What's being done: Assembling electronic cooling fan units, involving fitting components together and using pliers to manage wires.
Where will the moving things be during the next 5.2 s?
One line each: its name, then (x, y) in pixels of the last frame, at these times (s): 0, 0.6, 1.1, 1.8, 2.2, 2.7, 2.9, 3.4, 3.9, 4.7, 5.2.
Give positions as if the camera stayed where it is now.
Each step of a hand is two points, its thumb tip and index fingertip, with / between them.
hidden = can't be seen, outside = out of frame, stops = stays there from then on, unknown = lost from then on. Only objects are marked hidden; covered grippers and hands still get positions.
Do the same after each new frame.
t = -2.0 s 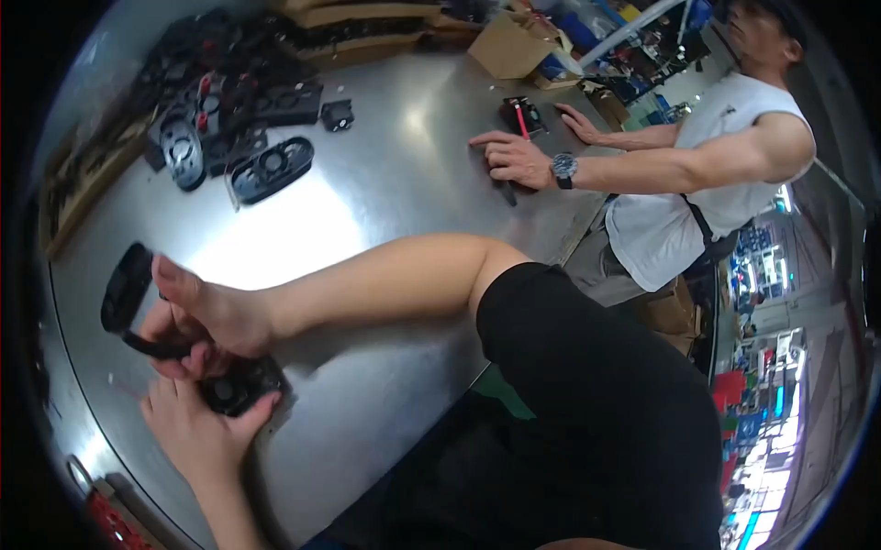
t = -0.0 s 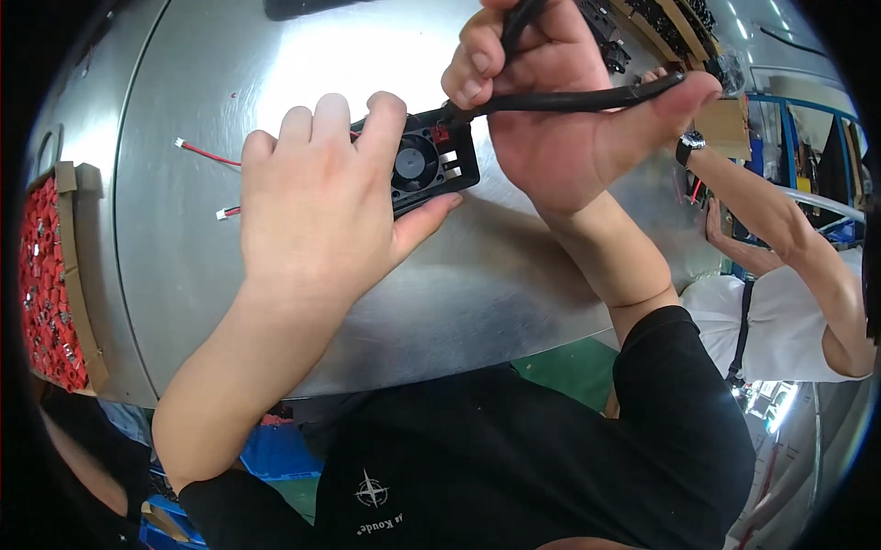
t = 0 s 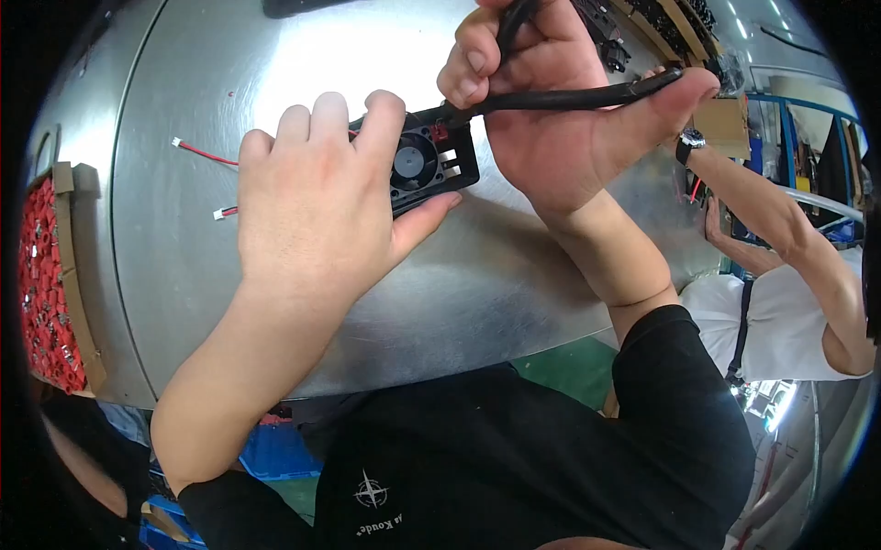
black-handled cutting pliers: (504, 92) (510, 136) (534, 106) (518, 118) (515, 115) (526, 94) (521, 96) (521, 96) (496, 97) (477, 45) (385, 64)
black dual-fan housing with wires: (402, 164) (418, 166) (406, 163) (395, 153) (404, 149) (405, 145) (405, 147) (413, 139) (396, 141) (363, 120) (412, 136)
left hand: (415, 197)/(369, 115) (414, 196)/(378, 122) (420, 193)/(367, 126) (413, 182)/(364, 113) (409, 178)/(366, 107) (420, 177)/(366, 106) (422, 176)/(369, 107) (424, 171)/(377, 103) (403, 172)/(363, 108) (396, 147)/(389, 62) (425, 127)/(428, 55)
right hand: (705, 102)/outside (750, 196)/(510, 63) (752, 174)/(566, 14) (718, 152)/(552, 21) (704, 168)/(506, 47) (718, 96)/(533, 4) (711, 97)/outside (700, 62)/(475, 14) (689, 120)/(491, 16) outside/(450, 45) outside/(380, 123)

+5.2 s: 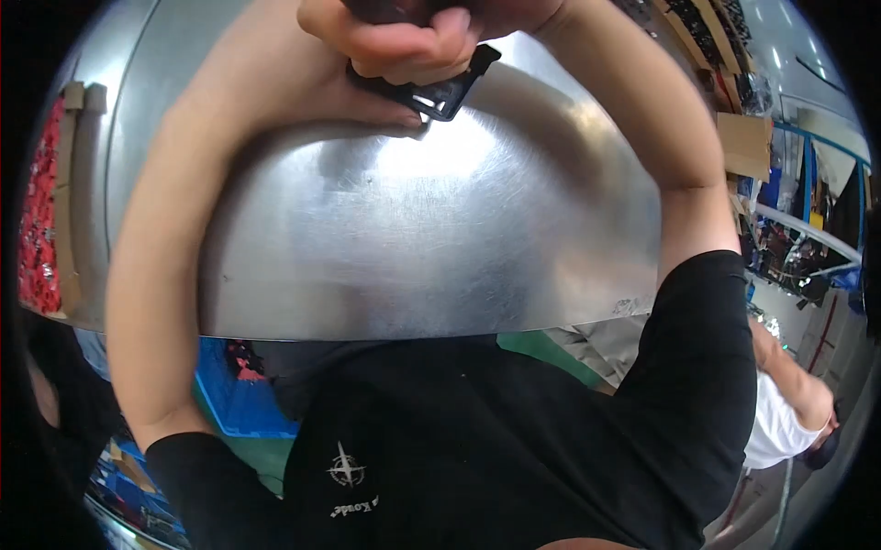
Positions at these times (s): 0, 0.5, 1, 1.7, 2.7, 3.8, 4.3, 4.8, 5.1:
black-handled cutting pliers: (396, 10) (559, 52) (545, 75) (580, 66) (541, 43) (512, 15) (509, 36) (506, 22) (491, 22)
black dual-fan housing with wires: (420, 91) (395, 94) (404, 99) (414, 97) (433, 92) hidden hidden hidden hidden
left hand: (435, 82)/(448, 9) (402, 131)/(385, 27) (393, 138)/(386, 32) (413, 138)/(394, 35) (444, 139)/(404, 38) (216, 381)/(211, 383) unknown

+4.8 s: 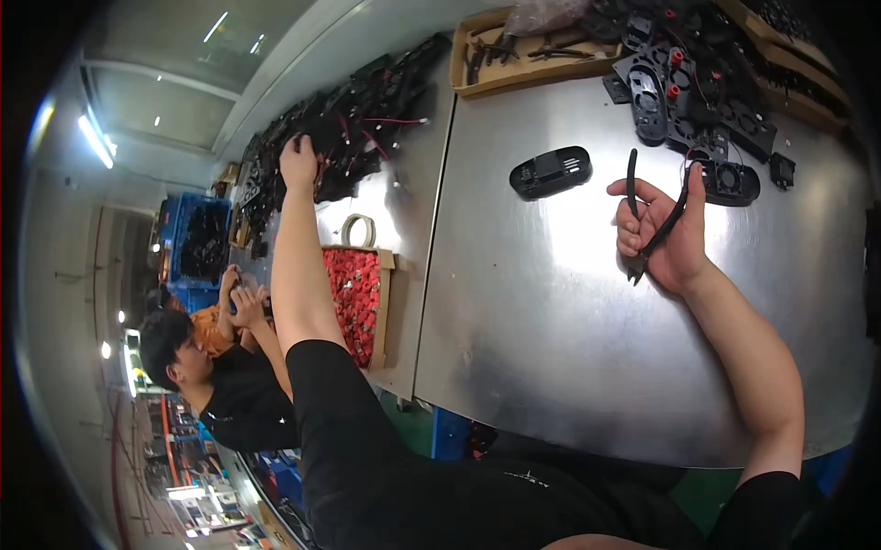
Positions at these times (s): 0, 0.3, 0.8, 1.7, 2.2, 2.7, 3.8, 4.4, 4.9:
black-handled cutting pliers: (652, 236) (650, 234) (619, 182) (638, 241) stops
black dual-fan housing with wires: (317, 140) (299, 148) (413, 308) (442, 410) (516, 371) (551, 374) (581, 396) (571, 383) (534, 370)
left hand: (306, 134)/(300, 134) (285, 169)/(287, 166) (368, 344)/(379, 315) (413, 426)/(428, 416) (489, 396)/(499, 376) (535, 411)/(531, 386) (550, 426)/(527, 427) (582, 414)/(550, 381) (535, 387)/(525, 338)
right hand: (698, 159)/(611, 189) (694, 157)/(613, 186) (621, 217)/(620, 181) (395, 295)/(396, 282) (590, 356)/(593, 332) (597, 357)/(599, 345) (617, 372)/(621, 361) (622, 385)/(641, 344) (594, 365)/(605, 339)

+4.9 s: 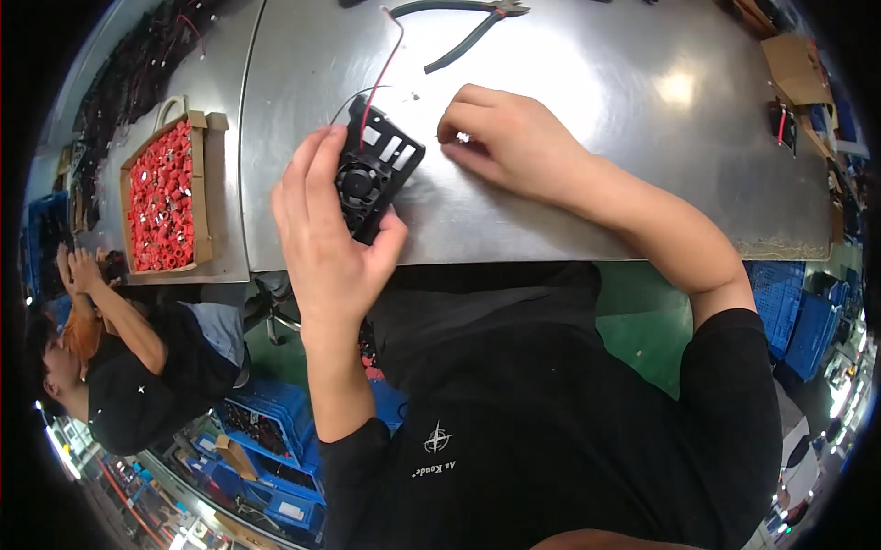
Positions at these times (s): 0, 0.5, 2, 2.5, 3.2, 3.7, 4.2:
black dual-fan housing with wires: (366, 176) (408, 165) (416, 183) (432, 194) (421, 183) (422, 180) (420, 173)
small red socket with metal pins: (457, 153) (453, 143) (480, 138) (470, 166) (444, 157) (445, 155) (443, 147)
left hand: (376, 207)/(341, 124) (417, 194)/(398, 121) (483, 219)/(377, 164) (478, 234)/(406, 170) (434, 213)/(392, 156) (433, 212)/(396, 149) (439, 203)/(414, 123)
right hand: (447, 168)/(452, 131) (476, 155)/(469, 121) (506, 145)/(448, 148) (488, 173)/(460, 168) (494, 30)/(475, 64) (445, 81)/(419, 102) (461, 158)/(431, 98)

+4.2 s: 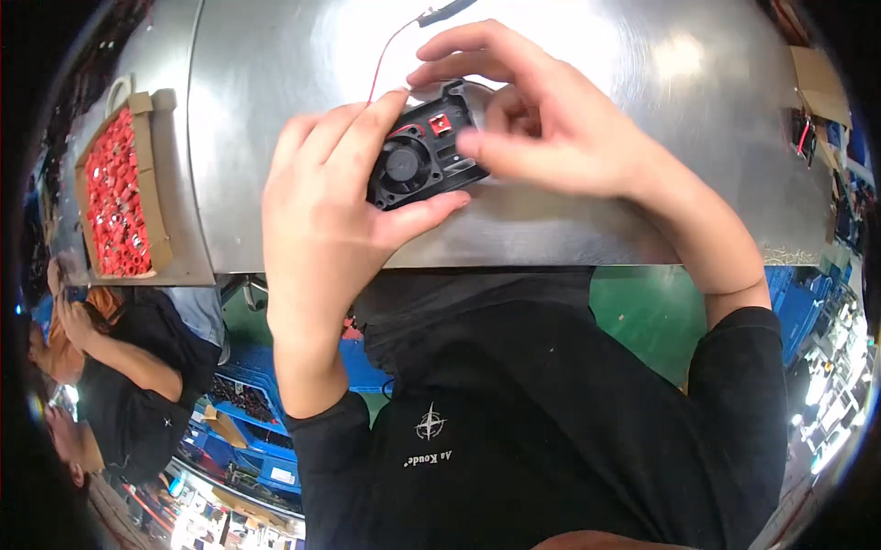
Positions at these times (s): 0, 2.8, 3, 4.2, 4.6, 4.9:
black dual-fan housing with wires: (410, 158) (374, 134) (469, 72) (510, 106) stops
small red socket with metal pins: (440, 124) hidden hidden (554, 95) (556, 90) (559, 89)
small red plastic cap: hidden hidden (170, 15) (603, 51) (589, 63) (574, 78)
left hand: (432, 194)/(403, 93) (471, 118)/(448, 62) (492, 117)/(450, 48) (515, 160)/(522, 52) (524, 153)/(527, 51) (528, 150)/(525, 50)
right hand: (468, 145)/(428, 60) (87, 216)/(80, 204) (183, 19)/(168, 8) (611, 68)/(618, 56) (623, 72)/(620, 61) (590, 97)/(594, 81)

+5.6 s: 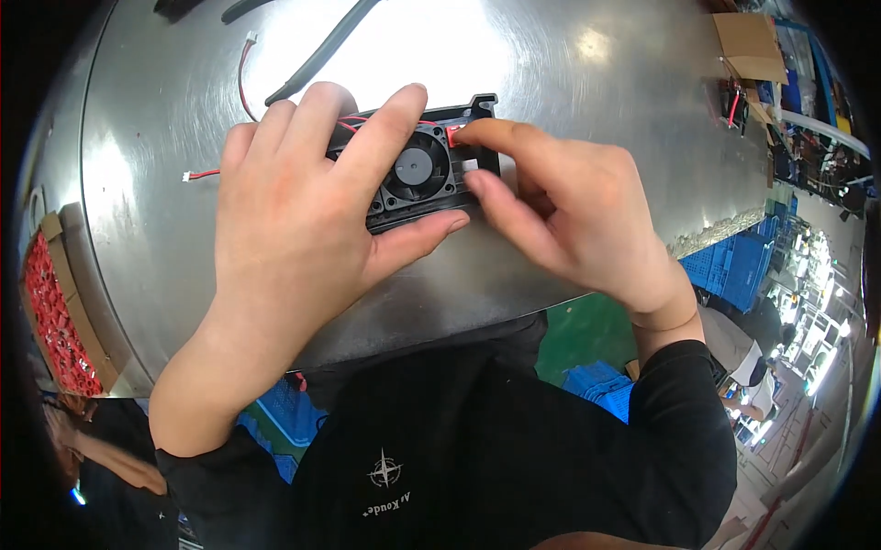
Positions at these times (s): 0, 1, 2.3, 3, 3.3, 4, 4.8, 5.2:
black-handled cutting pliers: (324, 44) (336, 9) (511, 99) (557, 77) (532, 72) (586, 72) (502, 61) (489, 85)
black dual-fan housing with wires: (405, 166) (421, 160) (410, 152) (423, 142) (423, 140) (437, 153) (378, 180) (392, 198)
small red plastic cap: (453, 136) (457, 137) (444, 101) (454, 99) (455, 97) (440, 127) (424, 159) (441, 174)
left hand: (427, 217)/(409, 98) (452, 207)/(411, 107) (409, 201)/(386, 80) (423, 195)/(399, 66) (424, 190)/(398, 66) (420, 199)/(416, 78) (364, 227)/(355, 120) (380, 249)/(388, 127)
right hand: (484, 179)/(463, 139) (358, 27)/outside outside unknown

